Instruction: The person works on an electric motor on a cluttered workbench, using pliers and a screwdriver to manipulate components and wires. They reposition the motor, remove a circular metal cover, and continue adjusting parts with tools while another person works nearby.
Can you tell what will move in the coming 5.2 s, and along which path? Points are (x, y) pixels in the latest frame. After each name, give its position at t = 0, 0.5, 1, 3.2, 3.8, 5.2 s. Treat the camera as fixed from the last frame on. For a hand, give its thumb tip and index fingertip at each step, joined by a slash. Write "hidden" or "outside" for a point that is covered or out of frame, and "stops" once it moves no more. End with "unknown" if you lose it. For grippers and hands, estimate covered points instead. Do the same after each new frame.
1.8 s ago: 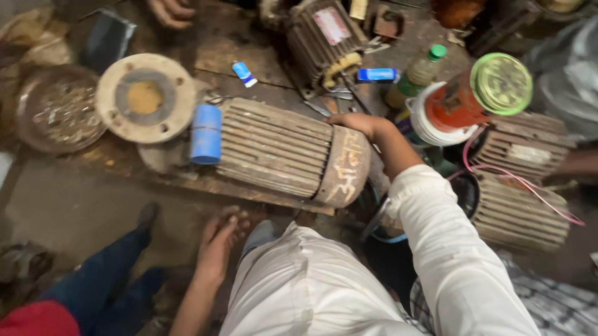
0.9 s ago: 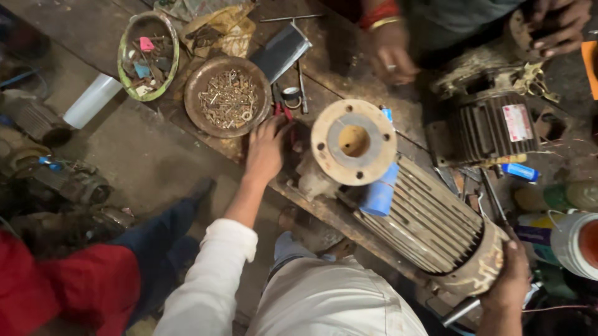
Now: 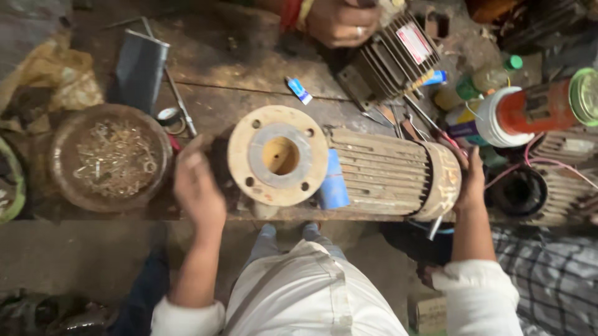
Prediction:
ribbed electric pump motor with blue capacitor: (360, 173) (353, 176) (312, 188) (250, 168) (230, 171) (230, 216)
round metal fan cover with painted lettering: (442, 182) (435, 189) (379, 246) (246, 266) (235, 271) (260, 279)
long green-handled screwdriver: (396, 123) (396, 123) (396, 123) (396, 123) (396, 123) (376, 240)
left hand: (205, 159)/(206, 139) (257, 179)/(225, 146) (208, 121)/(202, 87) (190, 109)/(160, 74) (175, 257)/(194, 241) (256, 261)/(258, 253)
right hand: (473, 146)/(442, 140) (450, 157)/(427, 150) (416, 229)/(395, 213) (294, 259)/(288, 244) (273, 238)/(265, 237) (370, 237)/(368, 227)

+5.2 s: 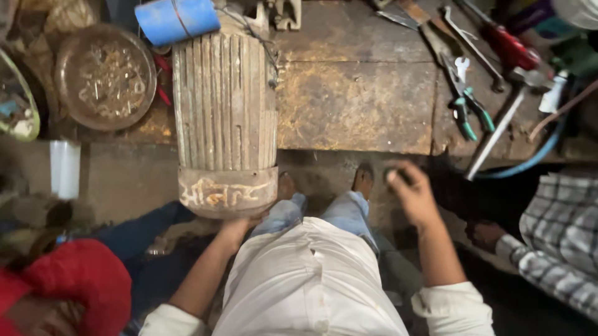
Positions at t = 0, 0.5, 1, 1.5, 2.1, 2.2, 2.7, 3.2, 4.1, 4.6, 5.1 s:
long green-handled screwdriver: (392, 174) (336, 182) (318, 179) (316, 177) (308, 174) (307, 172) (309, 177) (301, 178) (303, 175) (314, 177) (315, 173)
left hand: (258, 193)/(265, 188) (283, 176)/(275, 167) (270, 176)/(264, 169) (271, 174)/(265, 167) (269, 176)/(263, 169) (271, 175)/(264, 168) (274, 175)/(266, 169) (157, 219)/(164, 187) (190, 228)/(198, 201) (285, 166)/(287, 164) (286, 167)/(288, 163)
right hand: (388, 172)/(388, 161) (350, 185)/(342, 178) (335, 178)/(329, 174) (336, 176)/(326, 172) (329, 171)/(322, 167) (329, 167)/(323, 160) (326, 174)/(328, 182) (322, 171)/(315, 165) (322, 171)/(318, 163) (336, 172)/(331, 169) (337, 166)/(337, 155)

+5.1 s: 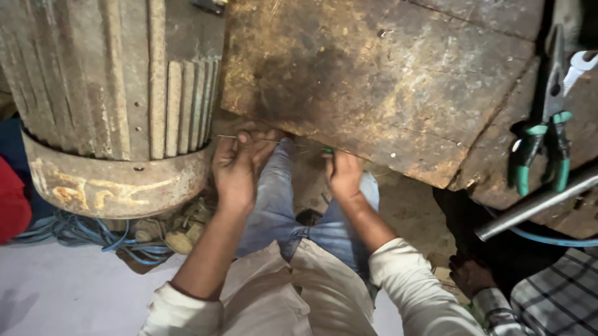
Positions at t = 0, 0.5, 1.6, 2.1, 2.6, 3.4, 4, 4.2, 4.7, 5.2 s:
long green-handled screwdriver: (290, 144) (288, 140) (286, 144) (287, 145) (287, 146) (289, 141) (289, 146) (294, 146) (305, 160) (358, 95)
left hand: (244, 132)/(252, 125) (241, 131)/(247, 124) (237, 131)/(235, 126) (240, 131)/(233, 128) (231, 132)/(231, 128) (229, 128)/(226, 119) (226, 129)/(222, 121) (227, 129)/(226, 122) (226, 120)/(225, 109) (222, 117)/(219, 99)
right hand: (322, 143)/(326, 129) (317, 140)/(320, 133) (317, 149)/(313, 144) (319, 144)/(311, 145) (324, 149)/(324, 138) (314, 145)/(318, 131) (312, 148)/(313, 137) (305, 151)/(312, 139) (322, 173)/(334, 157) (381, 141)/(395, 125)

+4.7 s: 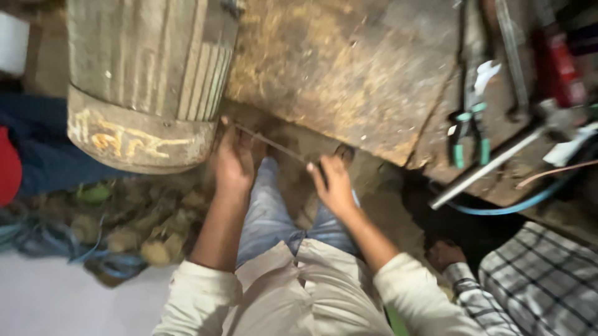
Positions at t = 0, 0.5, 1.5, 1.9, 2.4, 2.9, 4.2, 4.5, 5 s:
round metal fan cover with painted lettering: (142, 138) (142, 138) (128, 133) (103, 138) (102, 139) (111, 144) (112, 144) (109, 144) (81, 151)
long green-handled screwdriver: (290, 153) (332, 99) (345, 17) stops
left hand: (226, 110)/(226, 103) (225, 104)/(224, 91) (106, 107)/(117, 105) (73, 78)/(108, 63) (75, 95)/(102, 61) (91, 120)/(103, 79) (90, 103)/(102, 76) (88, 103)/(103, 76) (133, 180)/(73, 91)
right hand: (305, 161)/(315, 149) (352, 128)/(363, 116) (231, 105)/(229, 94) (225, 105)/(216, 101) (223, 107)/(217, 94) (231, 111)/(224, 99) (225, 108)/(219, 95) stops

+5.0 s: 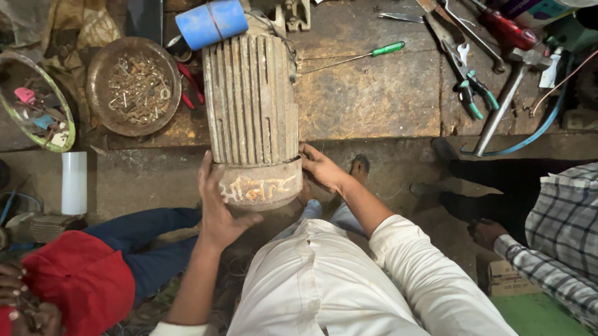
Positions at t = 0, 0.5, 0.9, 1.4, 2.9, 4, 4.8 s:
round metal fan cover with painted lettering: (259, 187) (259, 187) (263, 191) (257, 192) (490, 34) (481, 56) (481, 56)
green and black needle-nose pliers: (467, 80) (467, 80) (467, 80) (467, 80) (467, 80) (467, 80) (432, 175)
left hand: (264, 216)/(219, 166) (268, 214)/(232, 167) (258, 218)/(231, 173) (246, 217)/(231, 170) (257, 187)/(208, 182) (222, 187)/(219, 178) (278, 198)/(268, 178)
right hand: (292, 152)/(282, 145) (291, 155)/(286, 148) (463, 129)/(466, 125) (541, 111)/(546, 106) (491, 84)/(491, 70) (454, 101)/(478, 96) (424, 198)/(434, 170)

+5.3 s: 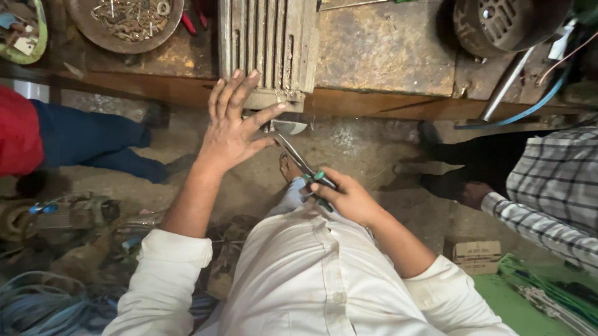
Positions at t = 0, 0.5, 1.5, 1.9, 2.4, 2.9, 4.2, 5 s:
green and black needle-nose pliers: (310, 175) (290, 177) (273, 177) (271, 176) (315, 184) (292, 190) (360, 40) (333, 32)
red-handled cutters: (194, 17) (194, 17) (194, 17) (194, 17) (194, 17) (194, 17) outside (189, 36)
left hand: (275, 142)/(282, 106) (266, 139)/(278, 113) (264, 137)/(277, 117) (263, 139)/(275, 118) (267, 141)/(278, 113) (260, 144)/(277, 112) outside/(195, 9) (189, 74)/(195, 79)
right hand: (313, 188)/(310, 175) (291, 188)/(284, 182) (280, 181)/(272, 200) (275, 184)/(267, 201) (309, 211)/(324, 176) (287, 202)/(303, 174) (347, 74)/(358, 49) (229, 54)/(238, 23)

